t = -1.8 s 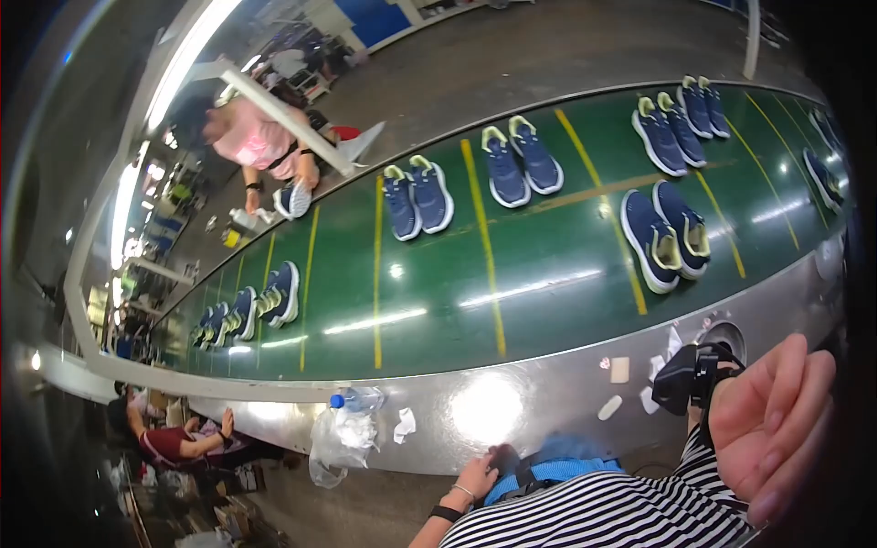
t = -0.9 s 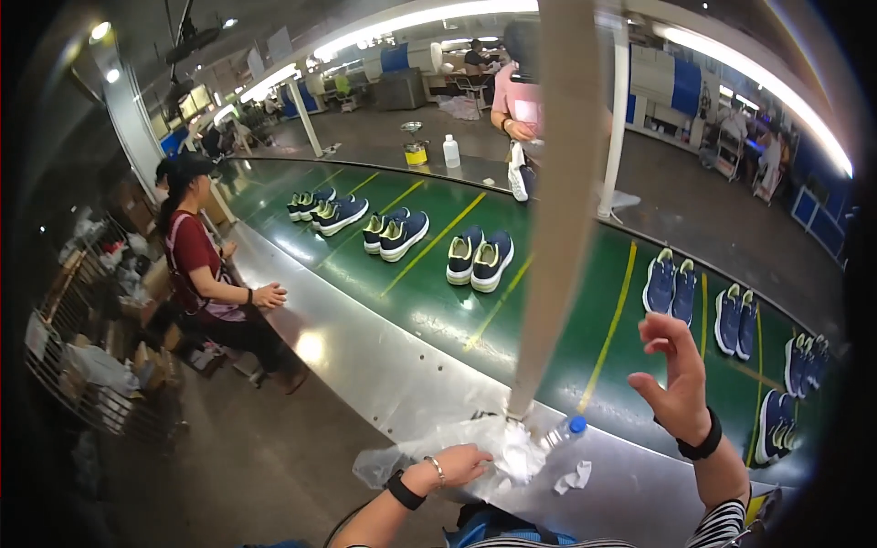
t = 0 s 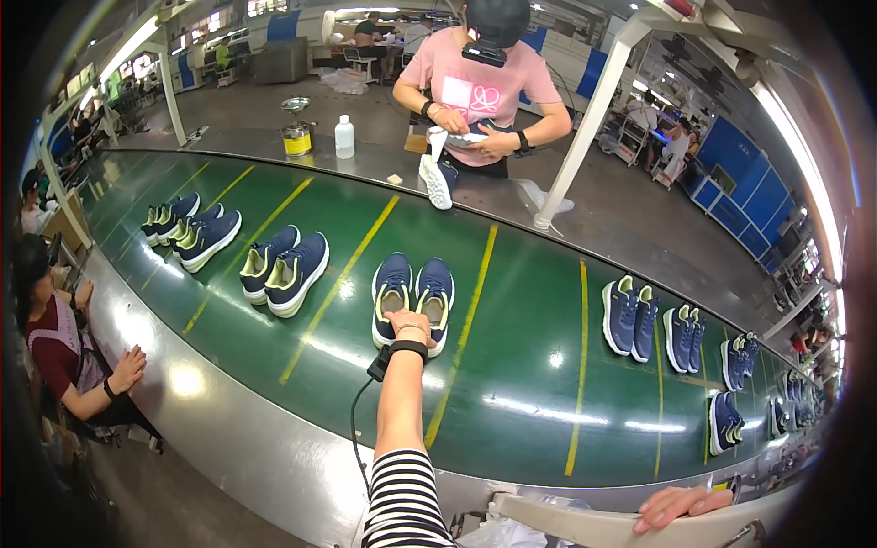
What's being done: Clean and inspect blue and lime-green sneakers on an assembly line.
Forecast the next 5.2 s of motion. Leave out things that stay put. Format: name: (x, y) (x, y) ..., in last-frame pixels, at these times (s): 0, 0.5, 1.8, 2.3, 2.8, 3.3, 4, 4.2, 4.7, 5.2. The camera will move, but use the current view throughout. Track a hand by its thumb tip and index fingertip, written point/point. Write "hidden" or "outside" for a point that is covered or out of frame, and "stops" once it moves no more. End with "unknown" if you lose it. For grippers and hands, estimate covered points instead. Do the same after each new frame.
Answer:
navy and lime sneaker (left foot): (392, 295) (370, 431) (608, 521) (626, 509) (602, 518) (600, 520) (610, 524) (602, 526) (616, 522) (640, 510)
navy and lime sneaker (right foot): (434, 301) (428, 427) (636, 523) (678, 511) (652, 508) (660, 513) (672, 520) (671, 522) (672, 520) (686, 523)
left hand: (433, 347)/(418, 328) (428, 487)/(398, 463) (583, 540)/(581, 519) (595, 535)/(600, 518) (579, 536)/(579, 524) (574, 536)/(580, 524) outside/(590, 520) outside/(587, 520) outside/(604, 524) (665, 501)/(660, 494)
right hand: outside/(690, 507) (618, 541)/(657, 486) (625, 541)/(634, 523) (661, 534)/(671, 512) (645, 525)/(638, 516) (652, 527)/(649, 512) (662, 538)/(667, 512) (660, 539)/(665, 514) (662, 538)/(666, 515) (668, 546)/(671, 522)

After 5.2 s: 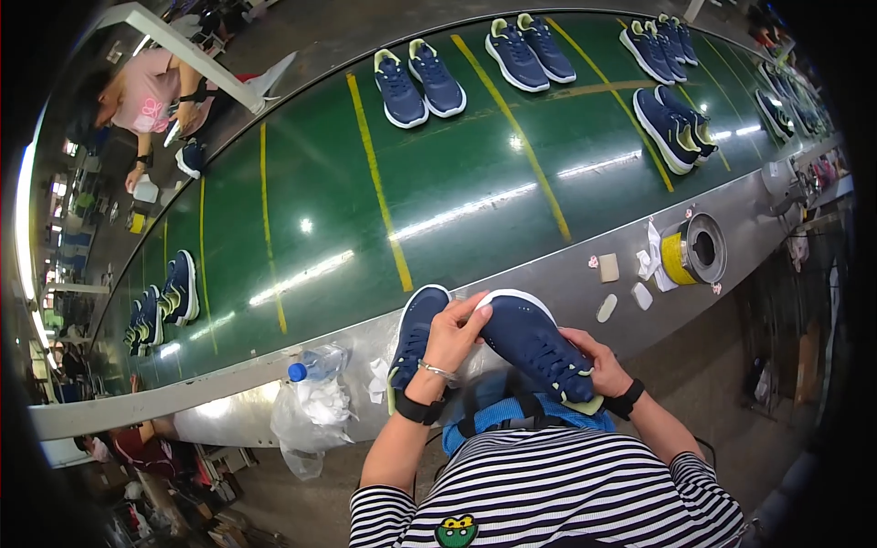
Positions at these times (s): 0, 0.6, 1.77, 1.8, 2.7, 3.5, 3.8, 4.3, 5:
navy and lime sneaker (left foot): (415, 336) (415, 336) (424, 349) (423, 350) (451, 360) (446, 360) (432, 346) (412, 315) (420, 328)
navy and lime sneaker (right foot): (539, 349) (544, 352) (527, 337) (525, 337) (506, 341) (513, 343) (511, 331) (514, 296) (504, 324)
left hand: (485, 309)/(485, 296) (489, 323)/(493, 304) (411, 391)/(399, 346) (409, 389)/(401, 346) (447, 385)/(412, 355) (407, 359)/(430, 364) (395, 344)/(417, 350) (375, 309)/(401, 313) (385, 334)/(407, 326)

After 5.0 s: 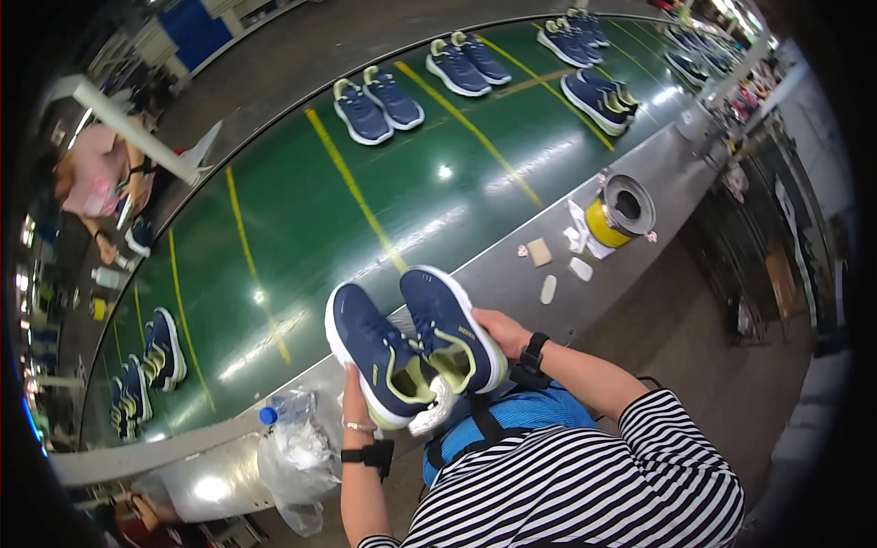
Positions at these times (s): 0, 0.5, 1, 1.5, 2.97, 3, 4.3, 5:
navy and lime sneaker (left foot): (375, 353) (393, 383) (390, 386) (389, 387) (497, 460) (502, 463) (534, 489) (532, 495)
navy and lime sneaker (right foot): (452, 329) (465, 341) stops
small white wiping cloth: (575, 240) (571, 245) (604, 227) hidden (613, 357) (608, 366) (578, 438) (582, 440)
left hand: (345, 367)/(366, 357) (381, 393)/(369, 378) (375, 402)/(367, 390) (377, 394)/(366, 385) (491, 454)/(486, 446) (497, 455)/(491, 448) (558, 468)/(541, 465) (554, 478)/(542, 463)
right hand: (468, 310)/(453, 319) (574, 254)/(575, 250) (603, 233)/(603, 230) (625, 216)/(622, 217) (611, 352)/(610, 344) (607, 361)/(604, 354) (572, 447)/(573, 446) (572, 448)/(572, 446)

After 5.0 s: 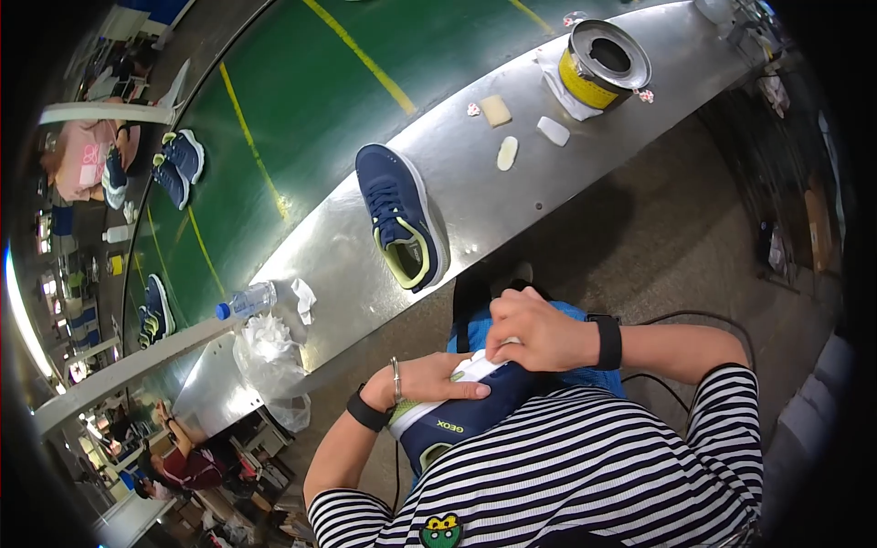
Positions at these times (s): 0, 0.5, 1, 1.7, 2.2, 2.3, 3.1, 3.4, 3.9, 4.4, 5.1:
navy and lime sneaker (left foot): (463, 408) (471, 390) (470, 392) (475, 407) (470, 408) (466, 401) (472, 393) (464, 397) (469, 392) (458, 396) (460, 394)
small white wiping cloth: (499, 351) (550, 314) (547, 326) (502, 351) (475, 358) (483, 347) (519, 323) (484, 337) (492, 343) stops
left hand: (486, 393)/(487, 369) (462, 401)/(467, 373) (464, 400)/(471, 369) (480, 422)/(495, 367) (474, 412)/(489, 371) (457, 409)/(482, 373) (448, 420)/(467, 372) (446, 419)/(468, 371) (449, 411)/(471, 359) (439, 421)/(462, 367) (441, 420)/(459, 371)
right hand: (508, 358)/(510, 355) (535, 329)/(533, 325) (530, 344)/(526, 340) (509, 372)/(504, 366) (483, 377)/(478, 371) (488, 370)/(483, 364) (519, 340)/(519, 334) (494, 353)/(491, 344) (500, 348)/(491, 341) (495, 349)/(484, 338) (491, 346)/(489, 336)

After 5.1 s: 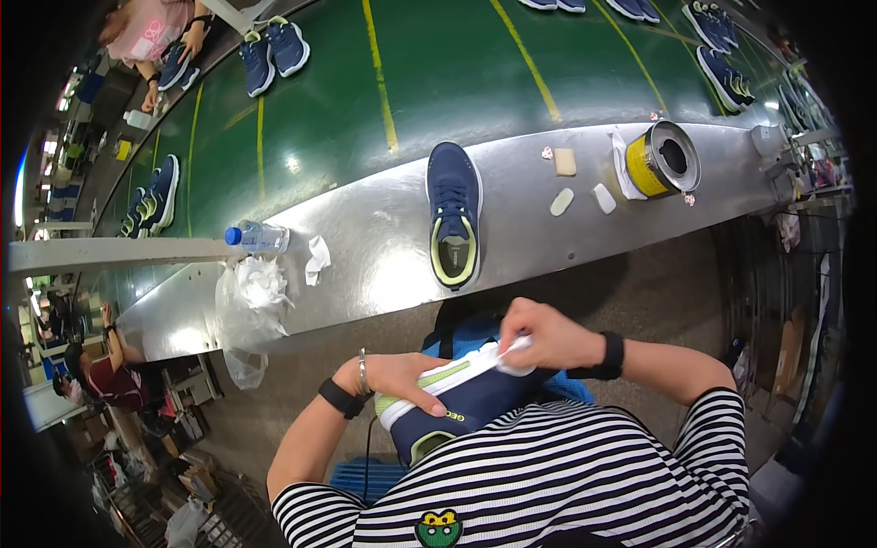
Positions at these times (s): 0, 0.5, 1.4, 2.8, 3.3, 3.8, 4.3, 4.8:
navy and lime sneaker (left foot): (463, 399) (428, 365) (395, 189) hidden hidden hidden (581, 29) (581, 29)
navy and lime sneaker (right foot): (454, 214) (454, 214) (470, 185) hidden hidden hidden (618, 31) (618, 31)
navy and lime sneaker (left foot): (148, 200) (148, 200) (148, 200) (148, 200) (153, 193) (147, 229) (176, 394) (349, 212)
navy and lime sneaker (right foot): (164, 192) (164, 192) (164, 192) (164, 192) (172, 176) (165, 215) (198, 389) (410, 205)
small white wiping cloth: (515, 356) (566, 251) (580, 194) stops
left hand: (444, 417)/(463, 378) (391, 398)/(408, 355) (419, 271)/(423, 265) (223, 264)/(218, 250) (191, 199)/(187, 191) (196, 236)/(189, 232) (226, 448)/(211, 431) (420, 301)/(406, 274)
right hand: (511, 361)/(511, 352) (565, 249)/(564, 243) (469, 289)/(472, 252) (156, 178)/(128, 131) (84, 262)/(76, 206) (89, 266)/(81, 204) (198, 283)/(182, 259) (427, 265)/(457, 215)

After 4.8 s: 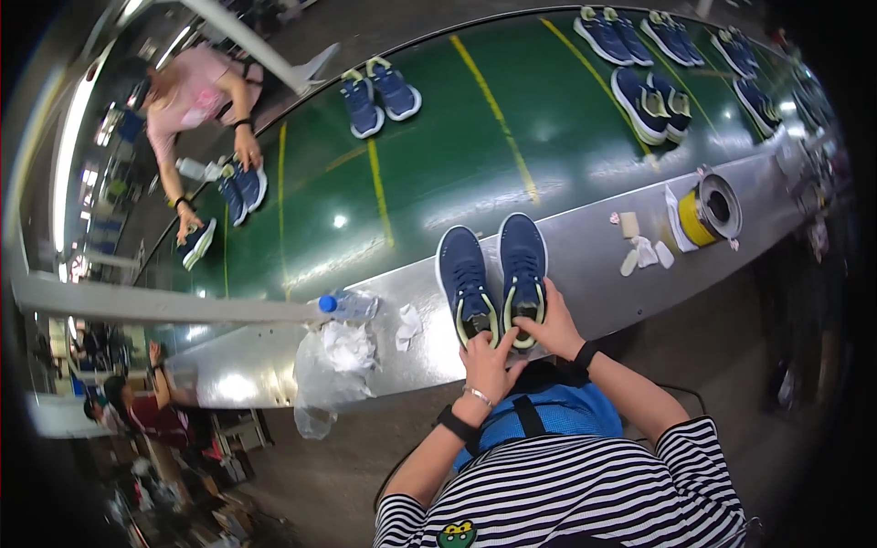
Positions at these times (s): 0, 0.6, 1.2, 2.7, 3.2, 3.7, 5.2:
navy and lime sneaker (left foot): (466, 284) (471, 301) (484, 284) (436, 329) (434, 332) (462, 312) (477, 314)
navy and lime sneaker (right foot): (522, 278) (520, 271) (539, 244) (456, 229) (456, 229) (523, 264) (538, 294)
left hand: (513, 359)/(501, 335) (464, 324)/(464, 308) (474, 320)/(462, 299) (443, 374)/(432, 352) (434, 369)/(415, 342) (464, 349)/(441, 315) (469, 338)/(447, 326)
right hand: (519, 327)/(543, 280) (542, 312)/(543, 279) (565, 294)/(565, 255) (458, 278)/(433, 261) (570, 289)/(560, 248) (557, 297)/(556, 270) (588, 294)/(590, 266)

